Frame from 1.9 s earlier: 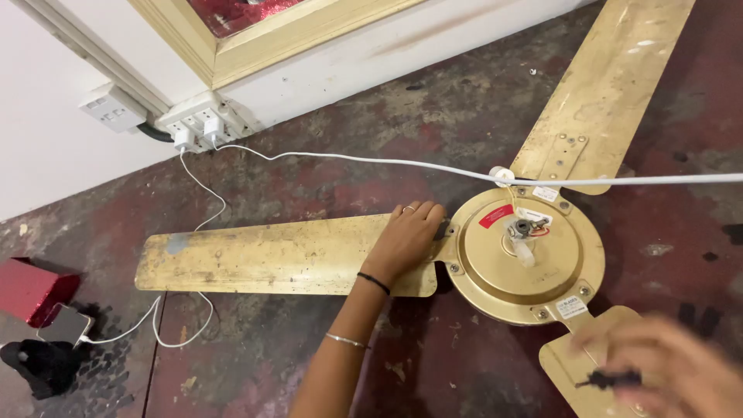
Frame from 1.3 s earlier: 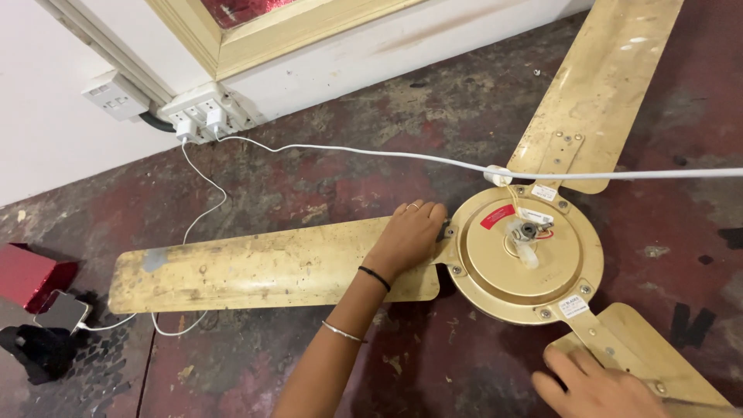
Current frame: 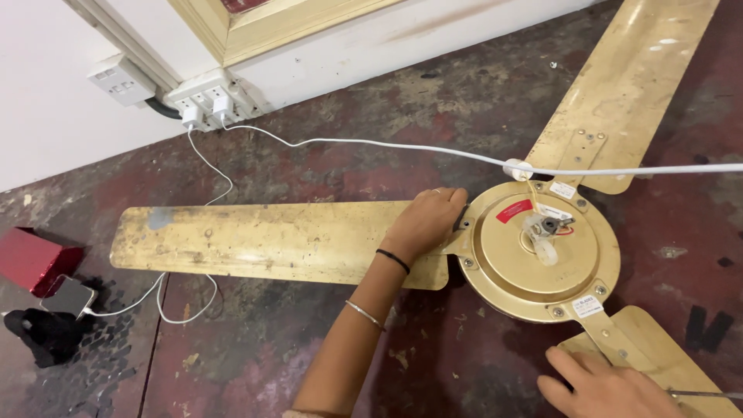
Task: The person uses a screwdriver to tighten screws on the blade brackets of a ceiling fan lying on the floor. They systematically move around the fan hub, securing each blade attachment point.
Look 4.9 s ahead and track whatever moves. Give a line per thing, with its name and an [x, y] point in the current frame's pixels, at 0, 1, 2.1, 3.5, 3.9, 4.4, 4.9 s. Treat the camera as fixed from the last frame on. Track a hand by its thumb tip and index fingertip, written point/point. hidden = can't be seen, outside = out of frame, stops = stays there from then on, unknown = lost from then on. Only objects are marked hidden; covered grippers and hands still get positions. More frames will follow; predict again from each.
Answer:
black-handled screwdriver: [683, 394] [677, 389] [672, 390] [474, 197] [476, 193] stops
gold three-blade ceiling fan: [539, 248] [537, 246] [534, 247] [518, 249] stops
right hand: [573, 405]/[561, 379] [568, 403]/[557, 377] [559, 403]/[555, 381] [474, 192]/[463, 172] [482, 190]/[469, 163] [485, 175]/[480, 129] [486, 175]/[477, 142]

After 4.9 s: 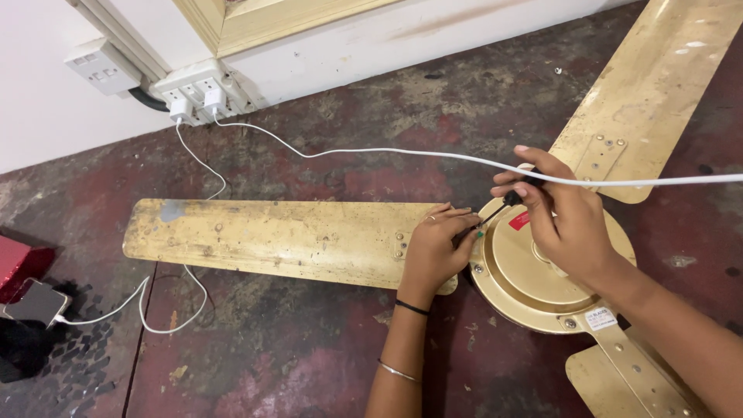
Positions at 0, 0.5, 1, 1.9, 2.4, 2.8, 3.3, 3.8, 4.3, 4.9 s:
black-handled screwdriver: [513, 199] [508, 200] [507, 200] [499, 219] [506, 220] [500, 217] [505, 213] [508, 214] [508, 207] [508, 205]
right hand: [524, 183]/[517, 150] [519, 188]/[513, 144] [524, 190]/[515, 159] [504, 222]/[494, 197] [498, 231]/[513, 201] [522, 218]/[500, 199] [512, 220]/[515, 188] [519, 221]/[523, 193] [543, 213]/[516, 178] [521, 202]/[521, 162]

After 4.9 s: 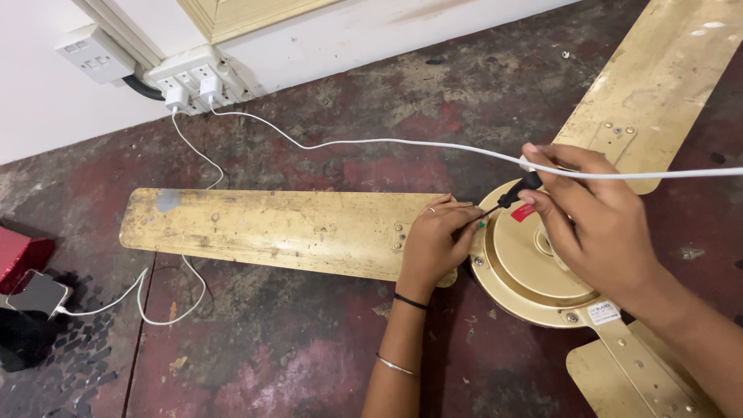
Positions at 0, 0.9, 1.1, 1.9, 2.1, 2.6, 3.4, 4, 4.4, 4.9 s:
black-handled screwdriver: [513, 195] [514, 198] [504, 208] [520, 198] [520, 198] [508, 196] [504, 217] [520, 210] [506, 207] [516, 202]
right hand: [528, 192]/[529, 150] [521, 197]/[535, 154] [556, 208]/[512, 186] [515, 200]/[538, 176] [522, 186]/[541, 163] [541, 196]/[511, 168] [513, 228]/[501, 190] [514, 202]/[540, 191] [509, 215]/[491, 177] [499, 216]/[511, 168]

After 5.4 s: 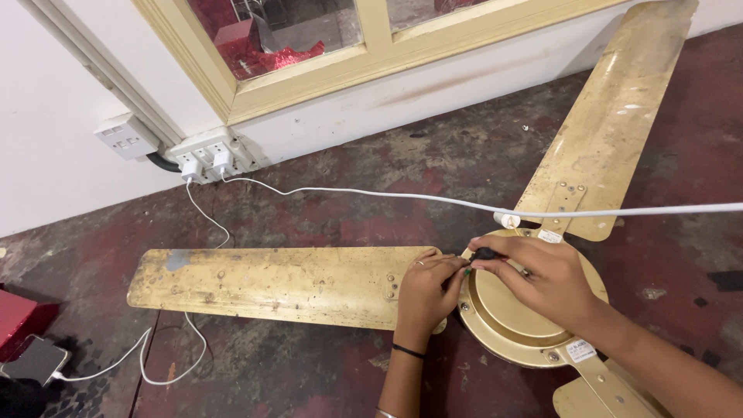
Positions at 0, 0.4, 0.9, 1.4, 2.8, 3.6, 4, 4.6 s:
black-handled screwdriver: [483, 255] [489, 249] [484, 250] [485, 251] [484, 239] [476, 254] [483, 254] [484, 250]
left hand: [464, 269]/[464, 263] [467, 268]/[465, 263] [467, 269]/[464, 263] [467, 270]/[464, 266] [473, 318]/[452, 277] stops
right hand: [481, 266]/[480, 242] [478, 260]/[489, 236] [488, 254]/[481, 232] [482, 256]/[480, 226] [487, 220]/[472, 197] [472, 240]/[489, 218] [490, 253]/[485, 226] [488, 244]/[499, 194]

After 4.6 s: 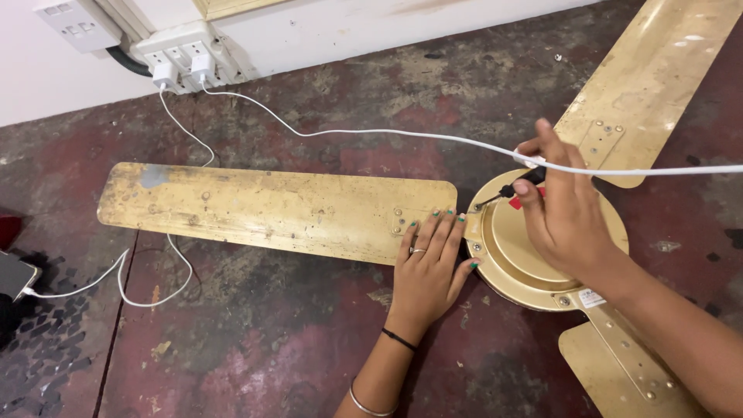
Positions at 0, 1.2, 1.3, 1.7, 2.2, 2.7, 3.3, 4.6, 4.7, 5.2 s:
left hand: [476, 259]/[458, 217] [473, 263]/[457, 219] [478, 263]/[457, 218] [479, 255]/[454, 214] [478, 253]/[455, 213] [508, 210]/[495, 187] [504, 203]/[502, 178] [447, 196]/[436, 172] [441, 197]/[430, 179] [439, 206]/[425, 184]
right hand: [516, 181]/[542, 122] [528, 183]/[522, 140] [524, 186]/[520, 146] [520, 180]/[517, 139] [501, 184]/[524, 172] [487, 198]/[514, 184] [515, 198]/[519, 175] [512, 175]/[510, 155] [512, 177]/[512, 162] [526, 182]/[526, 161]

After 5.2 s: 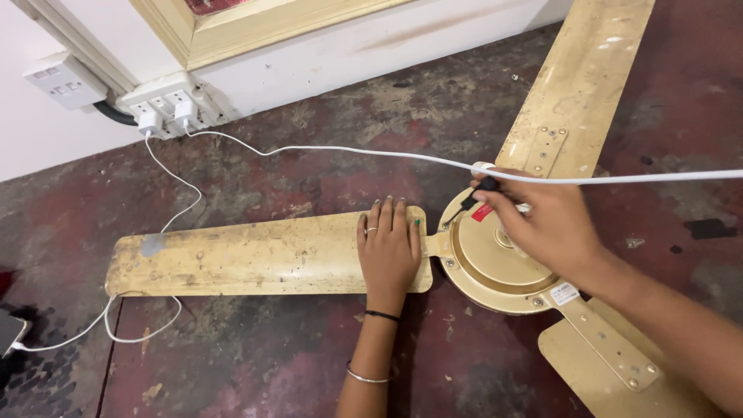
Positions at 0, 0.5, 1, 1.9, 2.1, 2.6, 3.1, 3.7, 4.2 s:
black-handled screwdriver: [474, 199] [486, 236] [481, 241] [487, 248] [488, 249] [478, 242] [466, 259] [464, 260] [607, 281]
left hand: [413, 220]/[399, 201] [432, 252]/[416, 220] [431, 254]/[414, 223] stops
right hand: [480, 192]/[478, 173] [506, 233]/[496, 206] [500, 242]/[484, 204] [477, 250]/[501, 229] [477, 252]/[501, 227] [491, 240]/[487, 212] [483, 262]/[461, 246] [472, 264]/[460, 242] [635, 296]/[614, 256]

